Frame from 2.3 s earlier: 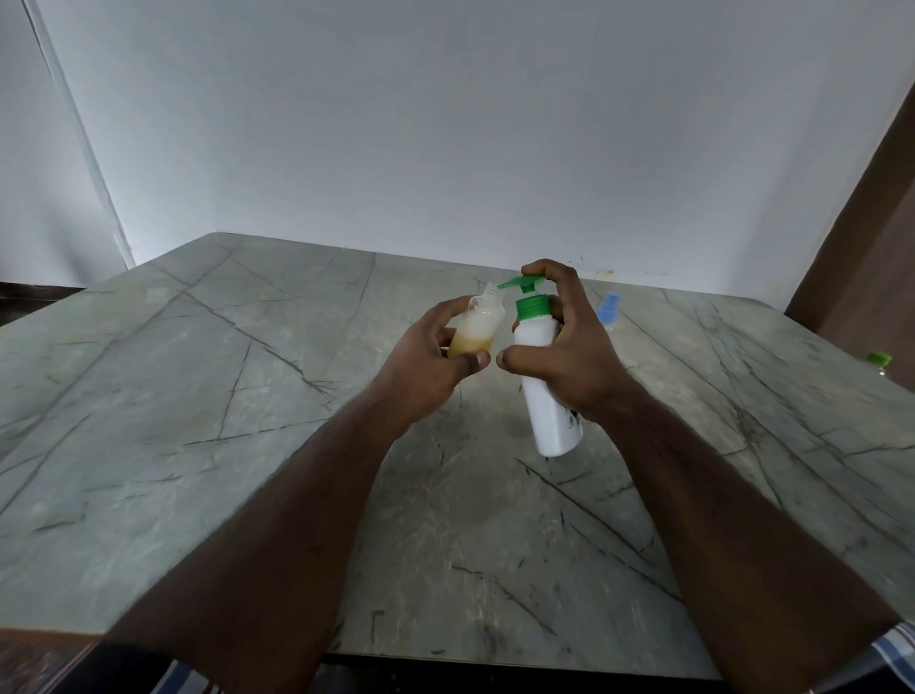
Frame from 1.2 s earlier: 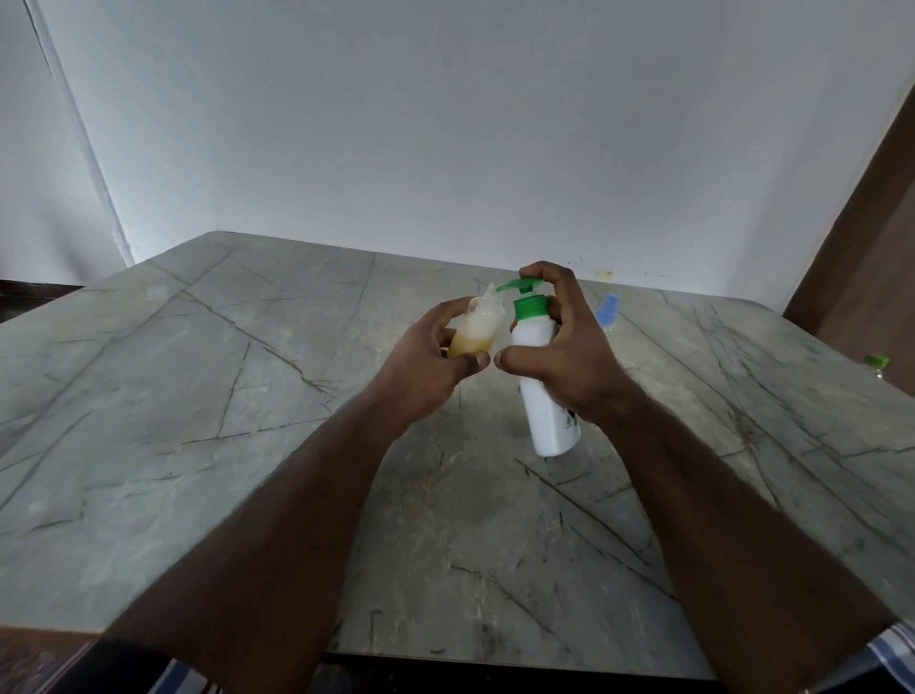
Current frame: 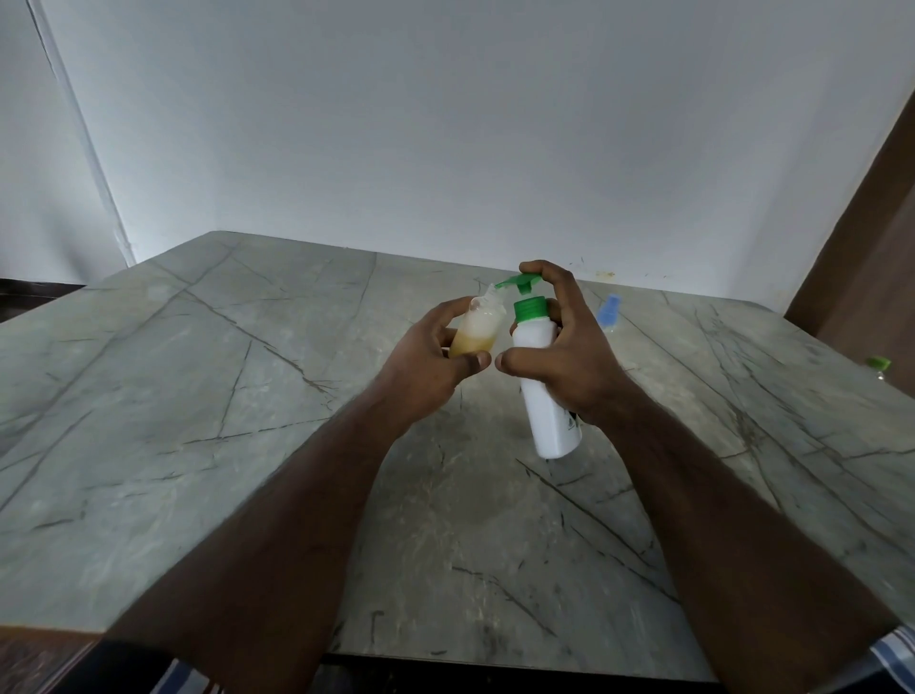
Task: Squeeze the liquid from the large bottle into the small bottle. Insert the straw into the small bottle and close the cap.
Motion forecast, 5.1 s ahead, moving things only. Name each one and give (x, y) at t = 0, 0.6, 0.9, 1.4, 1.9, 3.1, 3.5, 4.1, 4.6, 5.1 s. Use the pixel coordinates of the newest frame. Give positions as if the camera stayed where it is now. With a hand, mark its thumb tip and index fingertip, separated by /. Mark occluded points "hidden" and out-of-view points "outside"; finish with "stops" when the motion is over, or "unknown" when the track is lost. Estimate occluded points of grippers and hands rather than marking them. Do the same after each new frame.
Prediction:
large white bottle with green pump: (542, 373) (542, 374) (541, 373) (543, 374) (532, 368) (524, 325) stops
small bottle of yellow liquid: (476, 328) (476, 327) (477, 327) (477, 326) (475, 321) (490, 357) stops
white spray cap with straw: hidden hidden hidden hidden hidden (596, 380) (596, 380) (582, 371) (642, 282) (578, 285)
left hand: (489, 355)/(472, 299) (489, 356)/(472, 299) (490, 356)/(472, 299) (490, 355)/(472, 298) (487, 351)/(468, 293) (505, 385)/(484, 342) (507, 386)/(487, 346) (504, 385)/(483, 343) (501, 383)/(483, 341) (504, 382)/(490, 334)
right hand: (498, 365)/(522, 270) (497, 363)/(523, 272) (498, 364)/(523, 271) (499, 366)/(520, 275) (483, 361)/(525, 264) (508, 341)/(535, 266) (606, 325)/(610, 324) (576, 368)/(591, 369) (655, 267)/(647, 273) (583, 250)/(587, 269)

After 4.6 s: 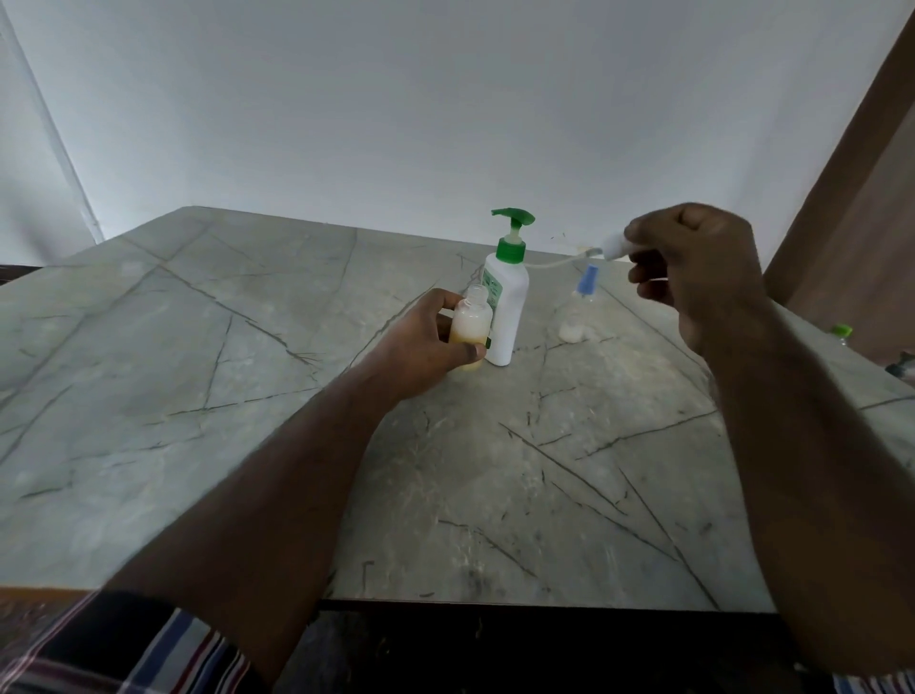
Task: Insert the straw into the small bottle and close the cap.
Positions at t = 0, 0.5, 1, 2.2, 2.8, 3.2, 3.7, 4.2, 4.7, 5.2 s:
white spray cap with straw: (616, 246) (556, 250) (522, 253) (503, 259) (502, 277) (504, 268) (502, 274) (509, 271) stops
left hand: (484, 351)/(466, 310) (486, 350)/(473, 304) (488, 348)/(474, 300) (491, 342)/(479, 299) (489, 343)/(473, 299) (488, 339)/(473, 296) (489, 342)/(476, 295) (491, 340)/(478, 291) (490, 333)/(480, 289) (487, 332)/(476, 286)
right hand: (630, 233)/(622, 239) (562, 217)/(566, 237) (513, 212)/(534, 237) (489, 226)/(509, 243) (517, 282)/(495, 260) (492, 283)/(493, 262) (502, 286)/(494, 263) (514, 291)/(495, 267) (522, 293)/(496, 264) (514, 287)/(501, 260)

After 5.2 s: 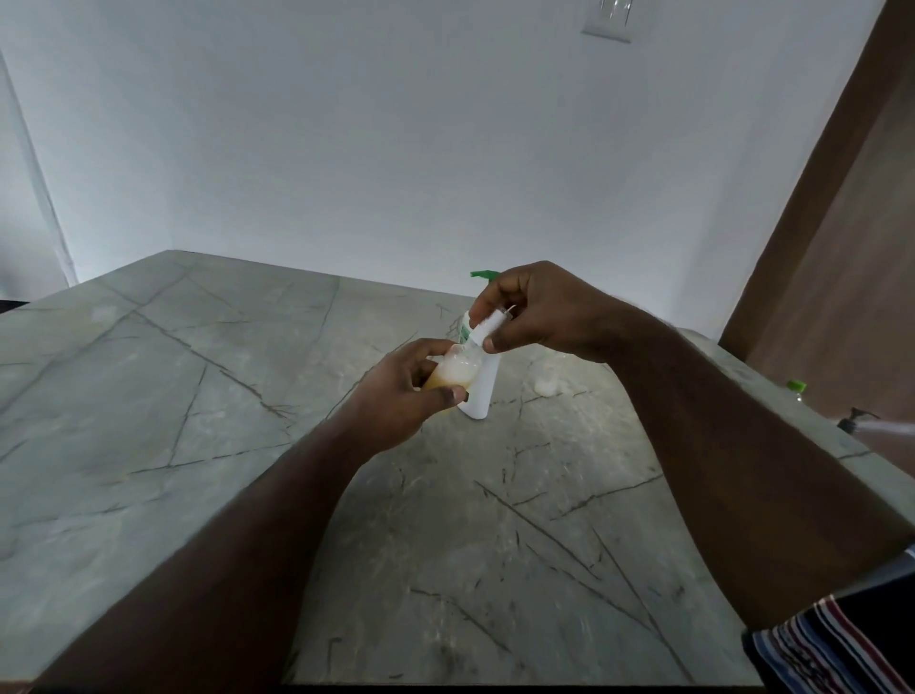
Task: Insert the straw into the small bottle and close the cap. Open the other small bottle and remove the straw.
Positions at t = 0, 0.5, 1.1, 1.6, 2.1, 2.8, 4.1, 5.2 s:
small bottle of yellow liquid: (453, 372) (450, 370) (460, 370) (453, 358) (450, 362) (459, 381) (526, 377) (521, 382)
white spray cap with straw: (488, 328) (483, 330) (487, 322) (480, 303) (469, 304) (479, 316) (535, 329) (535, 335)
left hand: (464, 389)/(454, 343) (464, 383)/(452, 340) (470, 383)/(460, 344) (464, 371)/(451, 335) (461, 371)/(449, 337) (486, 388)/(452, 344) (457, 375)/(439, 343) (455, 373)/(438, 342)
right hand: (490, 347)/(478, 321) (459, 316)/(482, 319) (480, 334)/(475, 281) (445, 305)/(478, 273) (458, 324)/(465, 261) (459, 333)/(476, 276) (524, 344)/(528, 312) (559, 336)/(554, 304)

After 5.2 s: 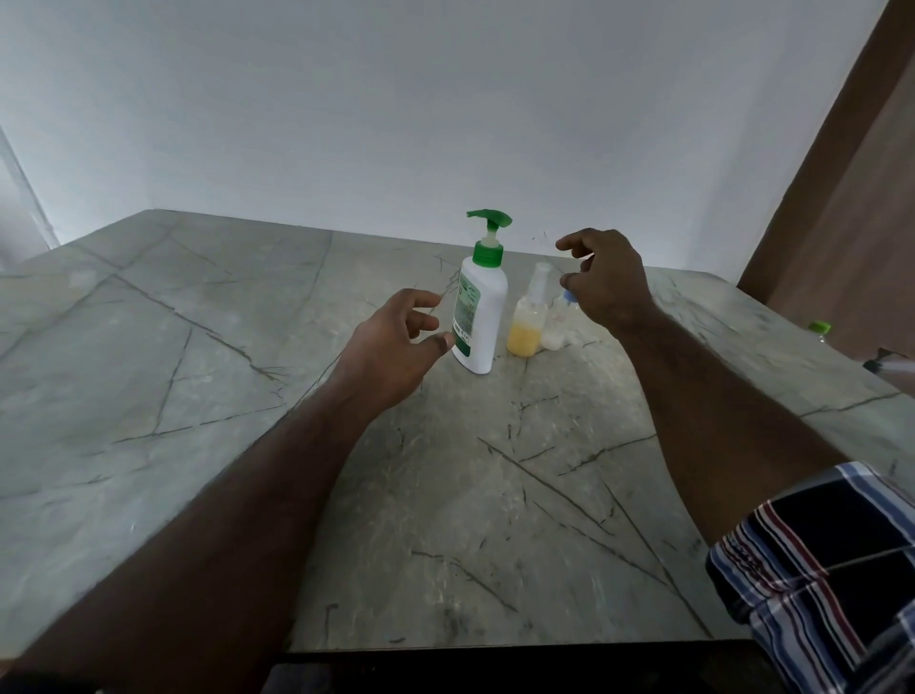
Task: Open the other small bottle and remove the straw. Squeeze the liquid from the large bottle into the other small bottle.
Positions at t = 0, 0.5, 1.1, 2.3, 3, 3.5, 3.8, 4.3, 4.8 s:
small clear bottle: (558, 328) (560, 333) (471, 331) (477, 338) (456, 337) (455, 336) (446, 324) (436, 295) (438, 298)
blue spray cap with straw: (570, 296) (586, 289) (497, 308) (527, 306) (577, 368) (546, 378) (558, 372) (558, 372) (560, 363)
left hand: (454, 327)/(434, 294) (462, 314)/(457, 305) (471, 335)/(461, 326) (469, 350)/(464, 331) (460, 339)/(454, 330) (464, 341)/(451, 331) (455, 324)/(441, 321) (437, 303)/(427, 288) (440, 307)/(431, 294)
right hand: (567, 282)/(560, 248) (574, 265)/(580, 241) (485, 292)/(497, 311) (504, 316)/(507, 312) (569, 381)/(573, 358) (541, 379)/(546, 358) (523, 279)/(545, 234) (476, 300)/(509, 196) (560, 369)/(552, 349)

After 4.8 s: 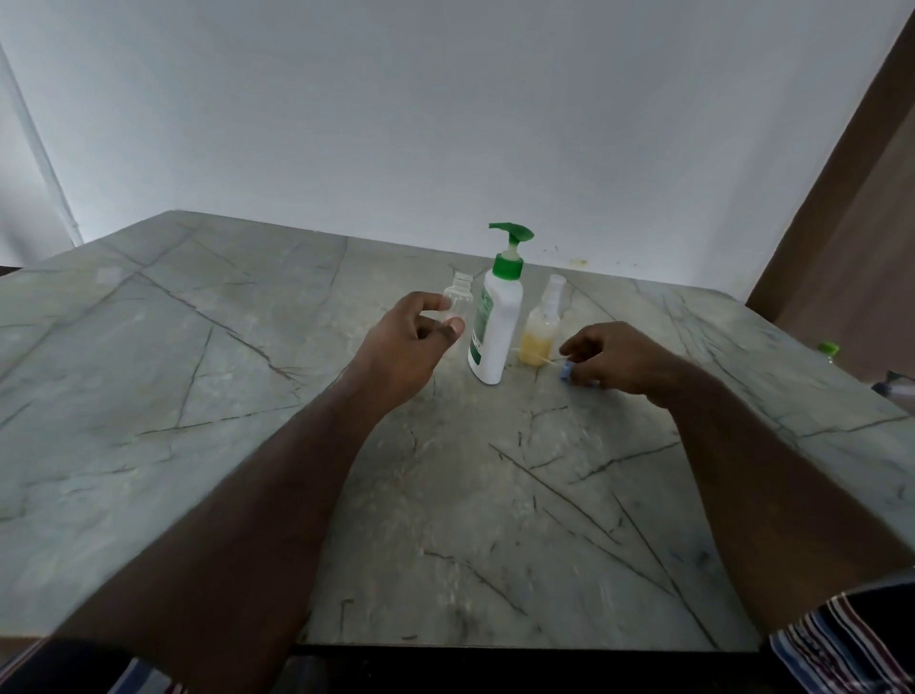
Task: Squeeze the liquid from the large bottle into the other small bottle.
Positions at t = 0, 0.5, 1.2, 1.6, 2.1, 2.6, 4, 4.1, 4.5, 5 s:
large white bottle with green pump: (497, 310) (497, 310) (497, 310) (497, 310) (478, 311) (512, 331) (517, 367) stops
blue spray cap with straw: (570, 372) (540, 371) (548, 370) (548, 370) (548, 370) (548, 370) hidden hidden hidden hidden
left hand: (456, 314)/(446, 301) (458, 315)/(447, 304) (456, 314)/(447, 301) (456, 312)/(446, 299) (446, 301)/(434, 286) (440, 300)/(432, 285) (467, 323)/(450, 290) (469, 331)/(450, 292) stops
right hand: (570, 378)/(562, 358) (524, 377)/(542, 359) (523, 299)/(541, 247) (526, 296)/(541, 249) (461, 333)/(478, 260) (487, 329)/(508, 258) (472, 358)/(489, 253) (473, 359)/(489, 256) (470, 356)/(487, 263) (473, 353)/(489, 263)

